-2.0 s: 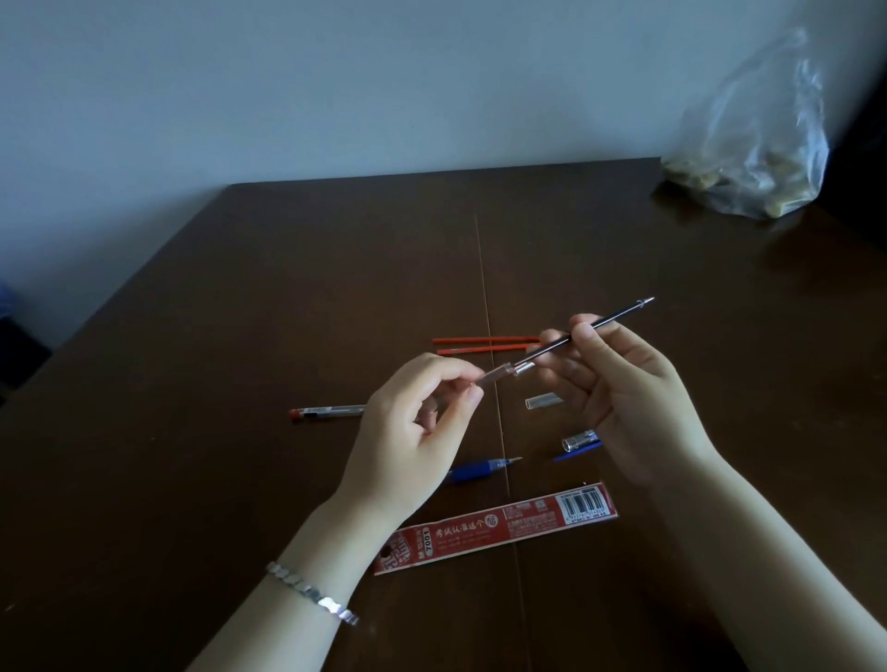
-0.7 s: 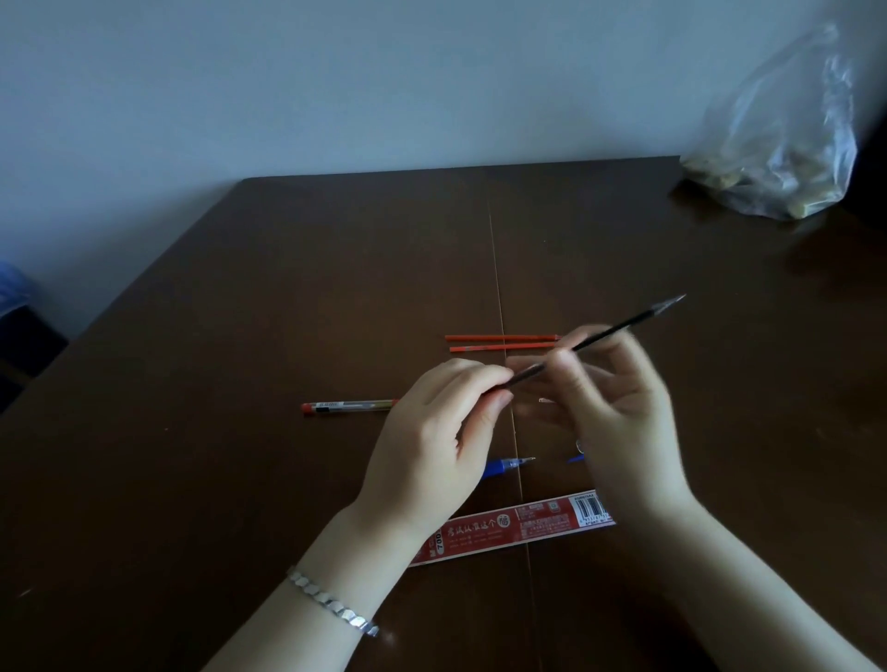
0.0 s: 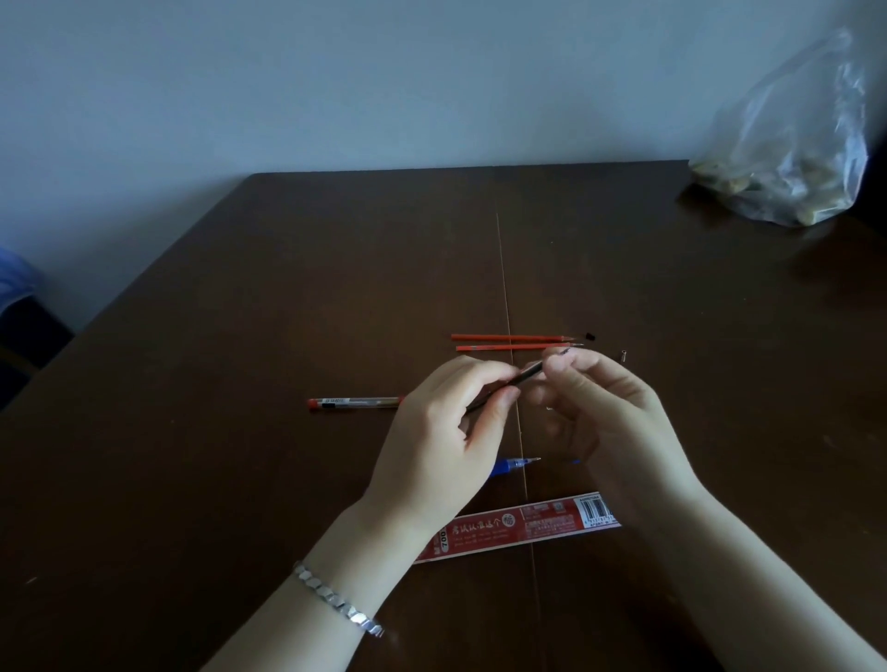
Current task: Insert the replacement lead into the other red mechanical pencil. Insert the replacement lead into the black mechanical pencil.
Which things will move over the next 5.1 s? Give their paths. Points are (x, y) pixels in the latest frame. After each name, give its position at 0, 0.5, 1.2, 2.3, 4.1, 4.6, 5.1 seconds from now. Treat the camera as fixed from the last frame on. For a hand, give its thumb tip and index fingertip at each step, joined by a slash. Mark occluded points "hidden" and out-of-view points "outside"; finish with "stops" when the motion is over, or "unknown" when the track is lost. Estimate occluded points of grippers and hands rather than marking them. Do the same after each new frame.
clear gray pen barrel: (474, 405) (453, 425) (357, 443) stops
blue grip pen: (499, 468) (499, 468) (475, 423) (471, 454) (481, 453) (481, 453) hidden
black refill with clear end: hidden hidden hidden hidden hidden (598, 349) (686, 321)
blue ink refill: hidden hidden (530, 412) (522, 354) stops
red refill package: (504, 528) (504, 528) (504, 528) (504, 528) (468, 409) (481, 459) (493, 509)
left hand: (509, 384)/(518, 363) (463, 408)/(468, 402) (504, 418)/(514, 402) (506, 440)/(511, 411) unknown
right hand: (550, 365)/(535, 370) (558, 388)/(552, 366) (545, 408)/(537, 403) (587, 528)/(560, 459) (555, 378)/(547, 377) (598, 345)/(585, 345) (681, 305)/(661, 293)

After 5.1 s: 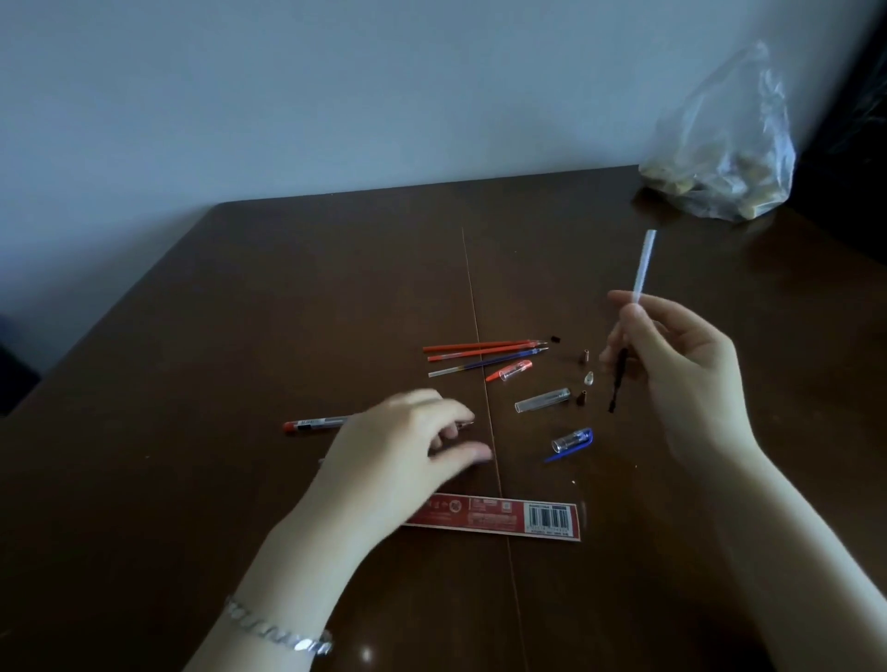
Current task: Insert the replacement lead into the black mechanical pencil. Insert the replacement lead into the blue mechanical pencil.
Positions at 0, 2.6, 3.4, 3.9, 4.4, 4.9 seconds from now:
blue grip pen: hidden (446, 432) (418, 411) (441, 419) (445, 427) (429, 423)
metal pen tip cone: (581, 399) (581, 399) (581, 399) (580, 394) (533, 393) (537, 384)
left hand: (502, 448)/(492, 411) (494, 419)/(497, 412) (450, 395)/(458, 362) (477, 403)/(484, 381) (485, 412)/(491, 389) (472, 403)/(479, 379)
right hand: (626, 304)/(606, 294) (486, 404)/(486, 419) (571, 328)/(558, 321) (580, 389)/(576, 385) (560, 355)/(544, 347) (523, 387)/(535, 373)

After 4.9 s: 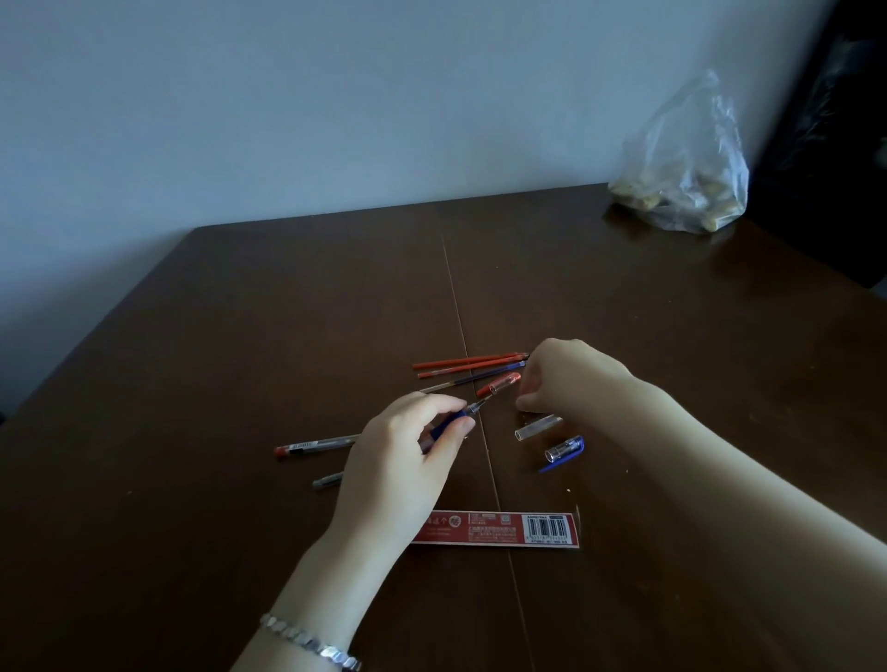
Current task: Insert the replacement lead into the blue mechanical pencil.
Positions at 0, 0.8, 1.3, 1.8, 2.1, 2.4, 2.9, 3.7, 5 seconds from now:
blue grip pen: (427, 439) (438, 441) (448, 446) (450, 448) (453, 452) (452, 452) (482, 474) (427, 412) (444, 445)
pen cap with blue clip: (563, 452) (563, 452) (563, 452) (563, 452) (563, 452) (563, 452) (563, 452) (560, 458) (505, 427)
metal pen tip cone: (530, 395) (536, 381) (509, 419) (505, 428) (506, 434) (505, 430) (534, 385) (469, 342) hidden
left hand: (467, 417)/(473, 393) (479, 424)/(487, 396) (492, 437)/(496, 405) (493, 443)/(495, 421) (497, 447)/(502, 421) (497, 446)/(499, 422) (507, 438)/(532, 431) (445, 395)/(446, 371) (472, 437)/(486, 425)
right hand: (514, 399)/(524, 385) (537, 389)/(533, 377) (513, 426)/(511, 407) (500, 428)/(486, 391) (504, 435)/(493, 400) (502, 429)/(494, 400) (533, 398)/(502, 395) (539, 440)/(533, 426) (516, 411)/(500, 415)

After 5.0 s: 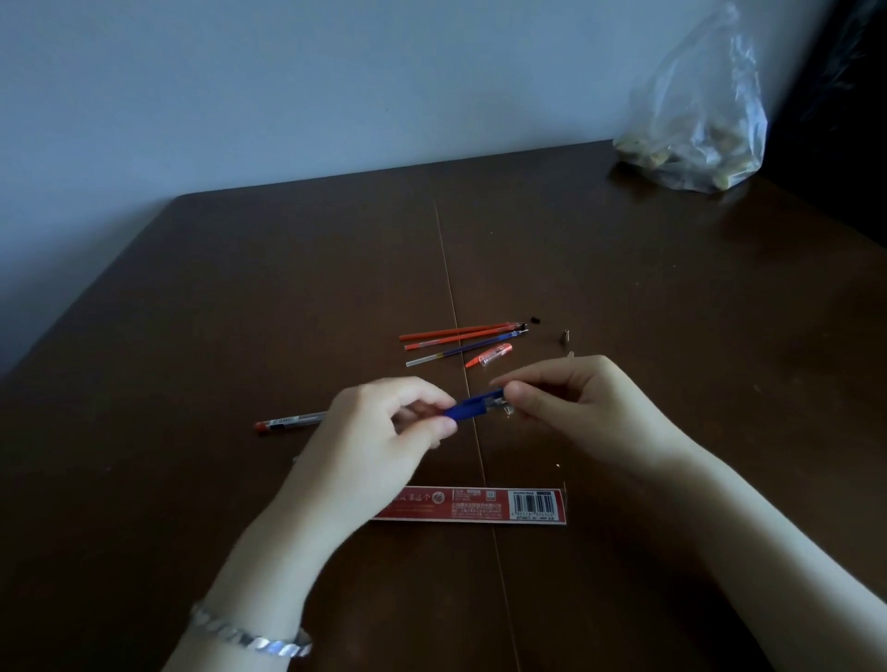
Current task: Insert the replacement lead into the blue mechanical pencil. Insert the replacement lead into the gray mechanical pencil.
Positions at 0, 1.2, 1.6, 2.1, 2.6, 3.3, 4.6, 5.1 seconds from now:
clear gray pen barrel: hidden (423, 360) (469, 447) (480, 416) (480, 414) (480, 417) (419, 406) (418, 403)
blue grip pen: (423, 421) (357, 462) stops
pen cap with blue clip: (488, 402) (471, 439) stops
clear pen cap: (520, 406) (520, 406) (520, 406) (520, 406) (520, 406) hidden (534, 359) (495, 399)
clear pen tip cone: (570, 356) (551, 325) (524, 353) (514, 372) (513, 375) (519, 367) (498, 353) hidden
left hand: (455, 413)/(469, 400) (426, 362)/(436, 363) (492, 412)/(504, 416) (493, 410)/(505, 414) (491, 407)/(503, 408) (490, 405)/(502, 407) (446, 393)/(458, 369) unknown
right hand: (501, 385)/(483, 389) (547, 332)/(545, 324) (534, 348)/(508, 350) (510, 358)/(496, 373) (514, 371)/(494, 379) (514, 370)/(486, 370) (534, 341)/(527, 348) (503, 378)/(496, 388)

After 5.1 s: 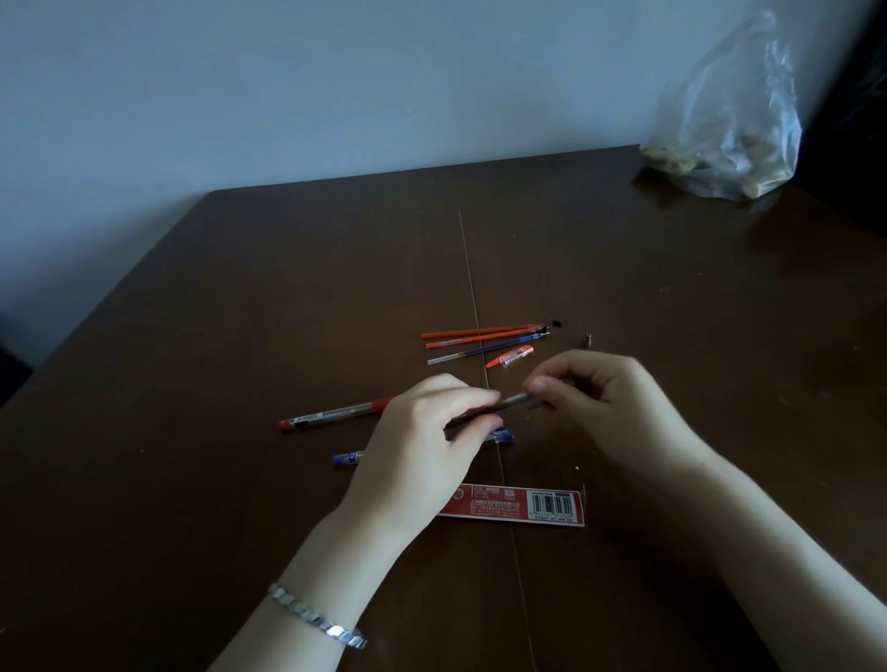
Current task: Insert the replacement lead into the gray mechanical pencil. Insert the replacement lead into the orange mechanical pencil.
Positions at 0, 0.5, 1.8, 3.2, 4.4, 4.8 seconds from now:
clear gray pen barrel: (445, 399) (445, 395) (373, 436) stops
red grip pen: (352, 412) (352, 412) (430, 392) (483, 421) (467, 428) (463, 431)
clear pen cap: (520, 399) (491, 387) (468, 417) stops
metal pen tip cone: (588, 341) (588, 341) (549, 322) (531, 379) (531, 388) (526, 389)
right hand: (526, 378)/(519, 388) (518, 368)/(509, 367) (555, 321)/(549, 310) (531, 366)/(522, 387) (524, 383)/(516, 390) (526, 377)/(511, 384)

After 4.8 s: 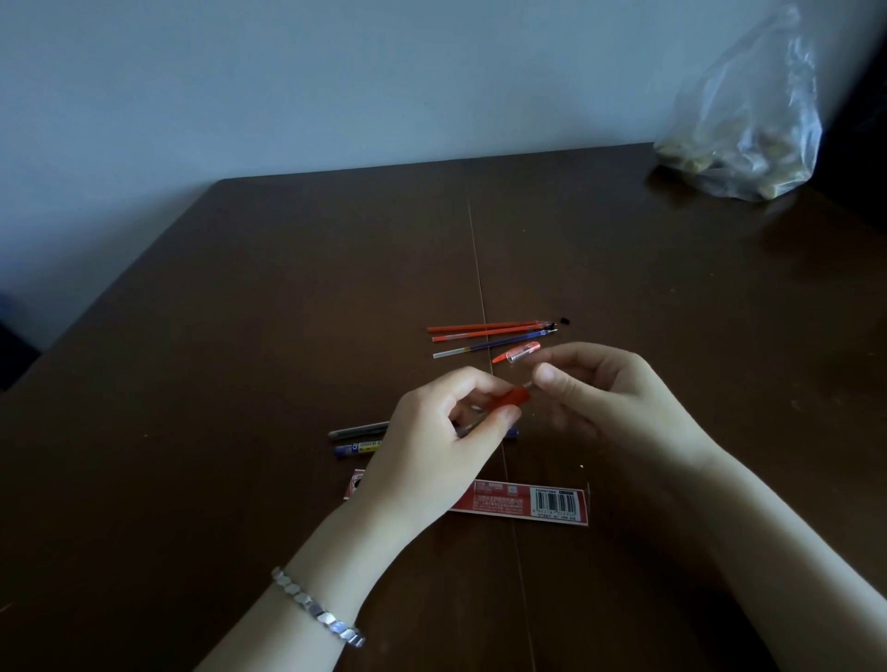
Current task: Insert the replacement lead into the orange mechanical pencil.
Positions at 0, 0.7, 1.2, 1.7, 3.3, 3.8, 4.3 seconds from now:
red grip pen: (468, 425) (467, 406) (456, 404) (429, 373) (448, 401) (419, 383) (392, 367)
pen cap with red clip: (517, 353) (517, 353) (517, 353) (517, 353) (561, 369) (544, 384) (460, 367)
metal pen tip cone: (534, 384) (532, 373) (531, 374) (500, 360) (526, 374) hidden hidden
left hand: (520, 406)/(530, 395) (490, 376)/(498, 393) (493, 396)/(501, 369) (450, 368)/(452, 358) (488, 396)/(490, 368) unknown
right hand: (534, 372)/(518, 379) (534, 366)/(525, 380) (535, 364)/(528, 383) (498, 348)/(485, 372) (567, 359)/(543, 353) (550, 381)/(533, 368) (531, 383)/(519, 346)

